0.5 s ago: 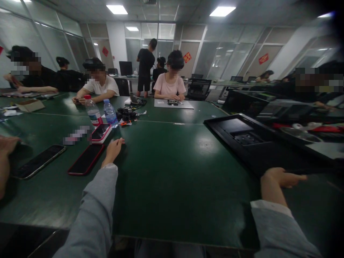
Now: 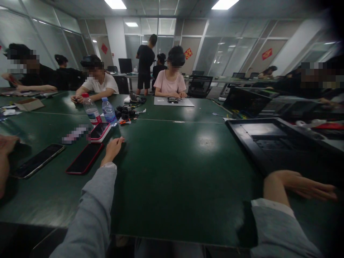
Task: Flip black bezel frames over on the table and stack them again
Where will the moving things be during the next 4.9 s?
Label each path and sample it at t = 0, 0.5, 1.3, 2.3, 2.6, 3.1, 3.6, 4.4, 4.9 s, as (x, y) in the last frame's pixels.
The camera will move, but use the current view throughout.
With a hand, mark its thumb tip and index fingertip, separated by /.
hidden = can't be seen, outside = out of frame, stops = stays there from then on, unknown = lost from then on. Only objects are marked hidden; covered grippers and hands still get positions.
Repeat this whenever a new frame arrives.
black bezel frame: hidden hidden (171, 125) (167, 134) (168, 133) (167, 137) stops
left hand: (122, 138)/(124, 140) (122, 138)/(124, 140) (130, 137)/(129, 136) (131, 140)/(130, 140) (132, 140)/(131, 141) (130, 143)/(129, 144) (130, 143)/(129, 143) stops

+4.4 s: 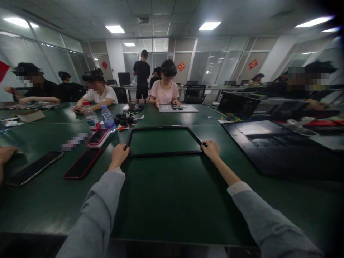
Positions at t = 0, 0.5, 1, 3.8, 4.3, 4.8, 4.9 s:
black bezel frame: (164, 140) (163, 140) (164, 141) (164, 139) (161, 125) (164, 125) (168, 132)
black monitor back cover: (273, 145) (273, 145) (273, 145) hidden hidden (162, 137) (162, 137)
left hand: (128, 147)/(127, 148) (128, 147)/(126, 146) (128, 147)/(127, 147) (140, 156)/(136, 154) (135, 149)/(132, 147) (134, 150)/(130, 147) (137, 152)/(134, 149)

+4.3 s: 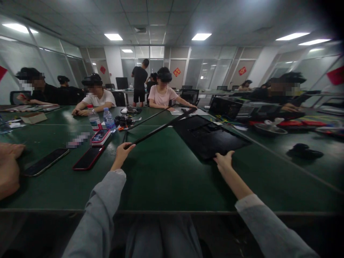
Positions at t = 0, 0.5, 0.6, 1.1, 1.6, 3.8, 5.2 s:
black bezel frame: (157, 125) (159, 124) (162, 130) (161, 132) (159, 135) stops
left hand: (135, 145)/(132, 144) (134, 145)/(131, 143) (137, 147)/(134, 145) (135, 149)/(132, 146) (135, 150)/(133, 147) (122, 147)/(121, 143) (125, 146)/(122, 143)

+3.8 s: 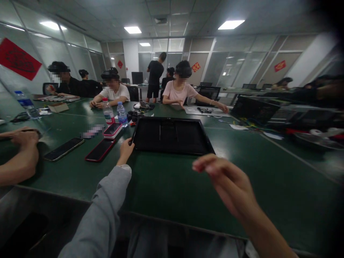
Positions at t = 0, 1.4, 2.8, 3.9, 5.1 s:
right hand: (200, 164)/(193, 158) (210, 147)/(210, 144) (209, 145)/(209, 144) (201, 146)/(202, 141) (210, 147)/(209, 143)

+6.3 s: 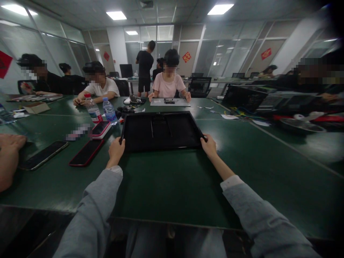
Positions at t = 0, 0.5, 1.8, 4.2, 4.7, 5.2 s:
black bezel frame: (162, 130) (162, 130) (162, 130) (276, 137) (235, 113) (180, 116)
left hand: (124, 139)/(122, 138) (125, 140)/(122, 138) (125, 139)/(122, 139) (122, 143)/(121, 141) (123, 143)/(121, 140) (122, 137)/(111, 132)
right hand: (202, 138)/(202, 135) (202, 138)/(202, 135) (203, 140)/(202, 135) (272, 148)/(295, 140) (238, 138)/(251, 127) (220, 138)/(231, 127)

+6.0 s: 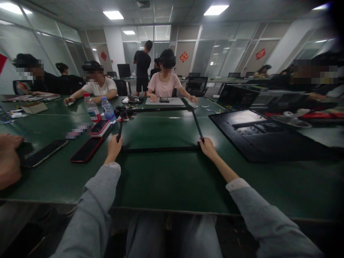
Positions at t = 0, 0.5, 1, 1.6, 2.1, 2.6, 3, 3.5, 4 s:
black bezel frame: (159, 129) (159, 135) (159, 136) (158, 135) (158, 136) (158, 135) (159, 135) (159, 129) (161, 118)
left hand: (122, 138)/(119, 135) (122, 141)/(120, 139) (123, 141)/(121, 140) (124, 140)/(121, 139) (124, 140)/(121, 140) (124, 140)/(121, 140) (124, 140)/(122, 140) (122, 135)/(121, 132) (119, 132)/(116, 127)
right hand: (200, 141)/(199, 139) (199, 142)/(198, 140) (199, 140)/(198, 137) (197, 139)/(198, 136) (197, 139)/(198, 136) (198, 139)/(198, 136) (198, 139)/(198, 136) (199, 138)/(199, 135) (200, 135)/(201, 132)

